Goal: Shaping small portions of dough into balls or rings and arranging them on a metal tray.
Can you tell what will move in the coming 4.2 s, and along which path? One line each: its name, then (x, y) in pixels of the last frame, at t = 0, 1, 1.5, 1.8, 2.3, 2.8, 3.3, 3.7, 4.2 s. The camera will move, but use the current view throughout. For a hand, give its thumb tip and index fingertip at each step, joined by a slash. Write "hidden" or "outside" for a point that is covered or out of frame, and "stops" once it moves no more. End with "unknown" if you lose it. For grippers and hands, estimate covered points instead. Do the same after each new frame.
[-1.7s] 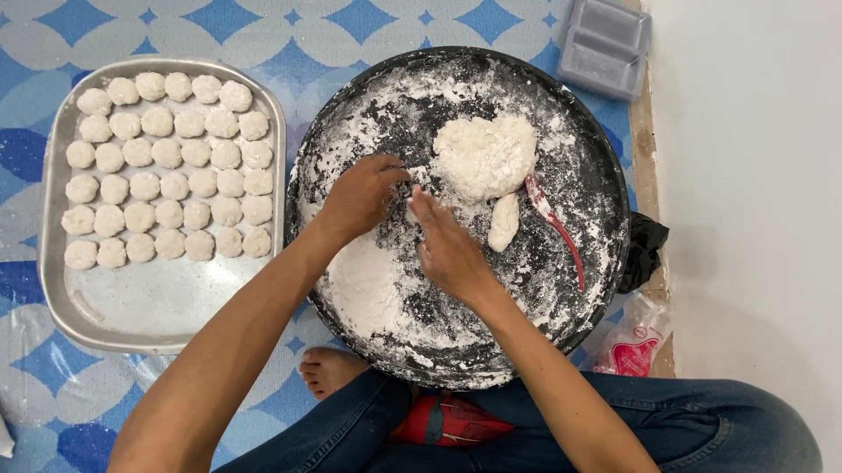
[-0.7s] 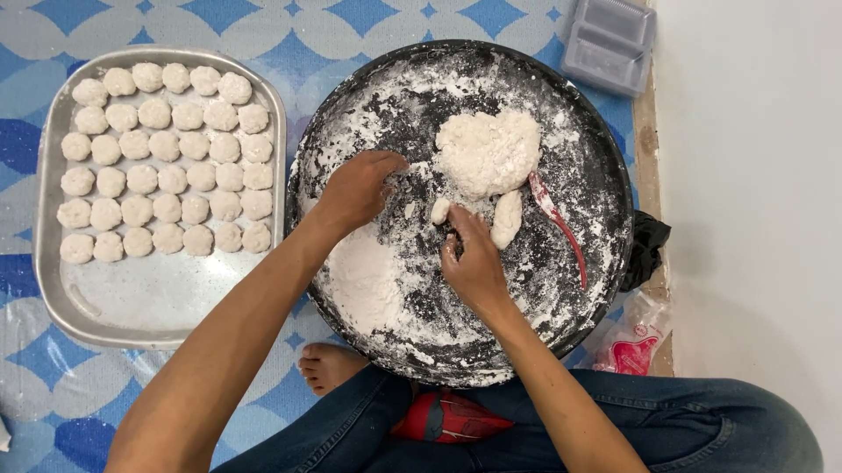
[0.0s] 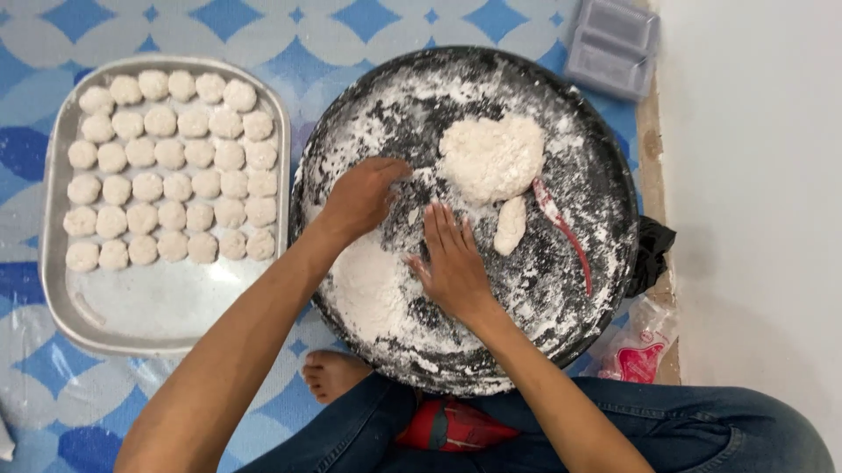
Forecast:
small dough ball: (432, 230) (421, 231) hidden hidden hidden hidden hidden hidden (410, 189)
red plastic spoon: (562, 226) (562, 226) (562, 226) (562, 226) (562, 226) (562, 226) (562, 226) (541, 229) (474, 256)
left hand: (390, 195)/(408, 171) (379, 182)/(409, 158) (458, 274)/(440, 227) (437, 218)/(394, 158) (451, 230)/(418, 168) (493, 290)/(476, 223) (439, 179)/(409, 143) (444, 207)/(408, 141) (424, 190)/(417, 150)
right hand: (407, 253)/(427, 207) (410, 263)/(403, 216) (479, 252)/(476, 230) (482, 257)/(477, 238) (524, 245)/(510, 225) (537, 245)/(520, 218) (520, 250)/(511, 230) (540, 244)/(548, 220) (473, 278)/(484, 242)

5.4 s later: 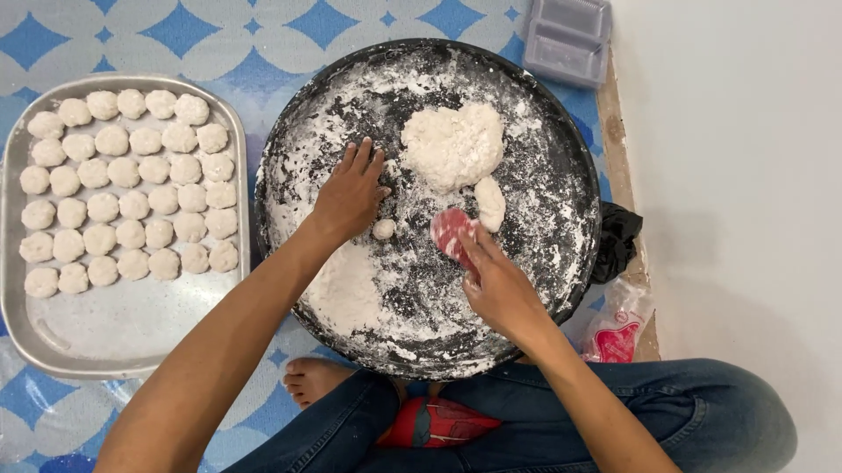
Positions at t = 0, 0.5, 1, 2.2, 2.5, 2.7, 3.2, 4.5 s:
red plastic spoon: (457, 240) (456, 247) (422, 220) (409, 234) (475, 237) (469, 226) (432, 222) (434, 206)
left hand: (383, 188)/(380, 152) (385, 187)/(382, 151) (386, 191)/(382, 153) (385, 189)/(379, 154) (388, 190)/(381, 154) (389, 191)/(384, 154) (378, 194)/(373, 159) (425, 216)/(423, 213)
right hand: (470, 281)/(462, 233) (490, 284)/(465, 242) (454, 259)/(428, 219) (444, 274)/(413, 231) (510, 279)/(486, 231) (504, 268)/(477, 225) (472, 259)/(438, 218) (460, 247)/(439, 196)

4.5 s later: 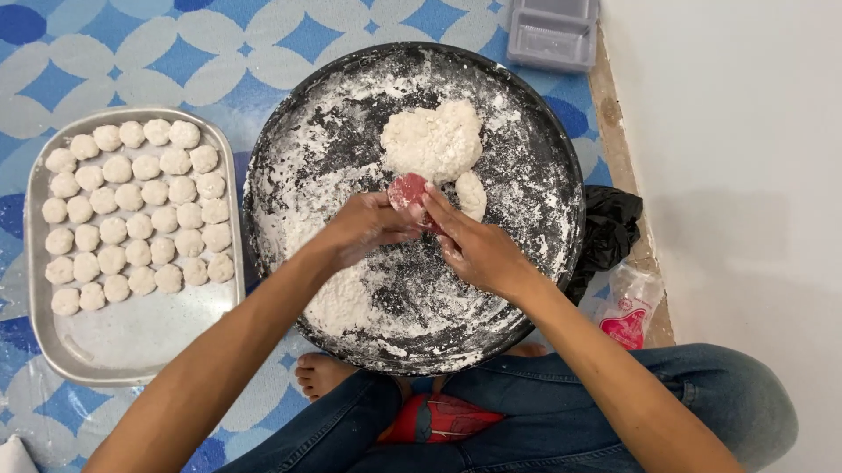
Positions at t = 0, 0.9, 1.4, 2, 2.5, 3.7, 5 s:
small dough ball: hidden hidden hidden (372, 224) (391, 215) (389, 208) hidden
red plastic spoon: (414, 201) (421, 210) (418, 203) (468, 191) (478, 189) (497, 212) (497, 212)
left hand: (414, 212)/(415, 210) (412, 207)/(398, 211) (393, 209)/(401, 210) (379, 204)/(375, 210) (393, 219)/(396, 213) (404, 209)/(405, 193) (366, 203)/(372, 181)
right hand: (447, 241)/(422, 191) (437, 243)/(429, 192) (452, 245)/(422, 193) (506, 235)/(472, 205) (475, 215)/(464, 188) (399, 221)/(410, 173) (380, 256)/(395, 216)

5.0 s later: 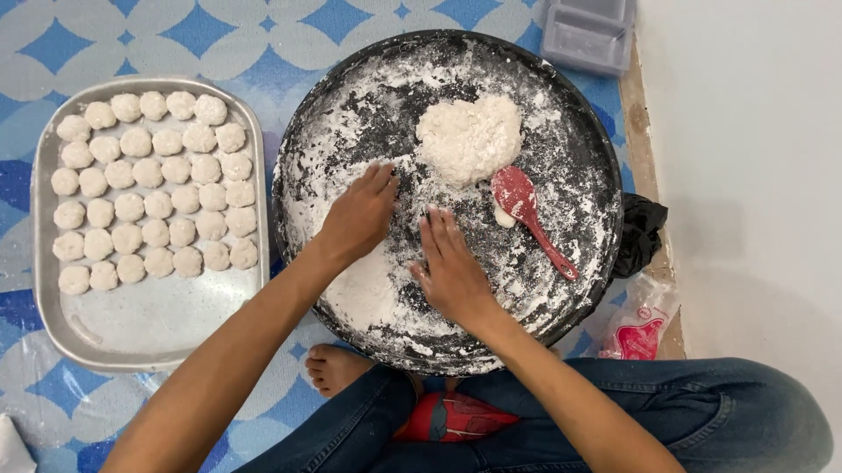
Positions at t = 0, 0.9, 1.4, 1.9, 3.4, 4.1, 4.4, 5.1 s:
small dough ball: hidden hidden (434, 201) (406, 232) (455, 207) hidden hidden (433, 225)
left hand: (391, 200)/(398, 177) (368, 209)/(401, 183) stops
right hand: (409, 256)/(424, 215) (392, 202)/(401, 165) (438, 238)/(434, 168) (399, 288)/(397, 248) (446, 247)/(466, 207) (404, 253)/(415, 205) (408, 252)/(419, 207) (407, 278)/(423, 229)

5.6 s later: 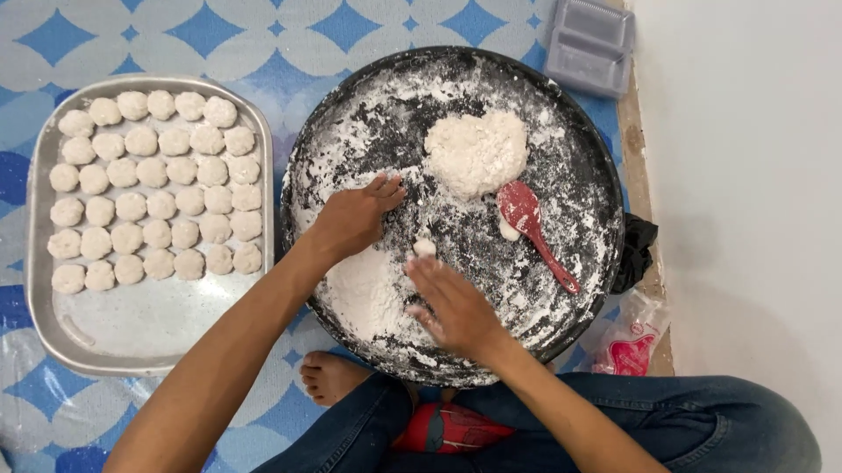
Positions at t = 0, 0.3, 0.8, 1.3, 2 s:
small dough ball: (424, 247) (426, 248) (441, 246) (457, 244) (447, 250)
left hand: (367, 212)/(404, 192) (369, 213)/(403, 193) (368, 211)/(402, 191) (453, 248)/(459, 218) (450, 243)/(452, 231)
right hand: (409, 307)/(406, 261) (409, 295)/(421, 248) (419, 269)/(415, 244) (449, 256)/(463, 205) (449, 257)/(464, 205)

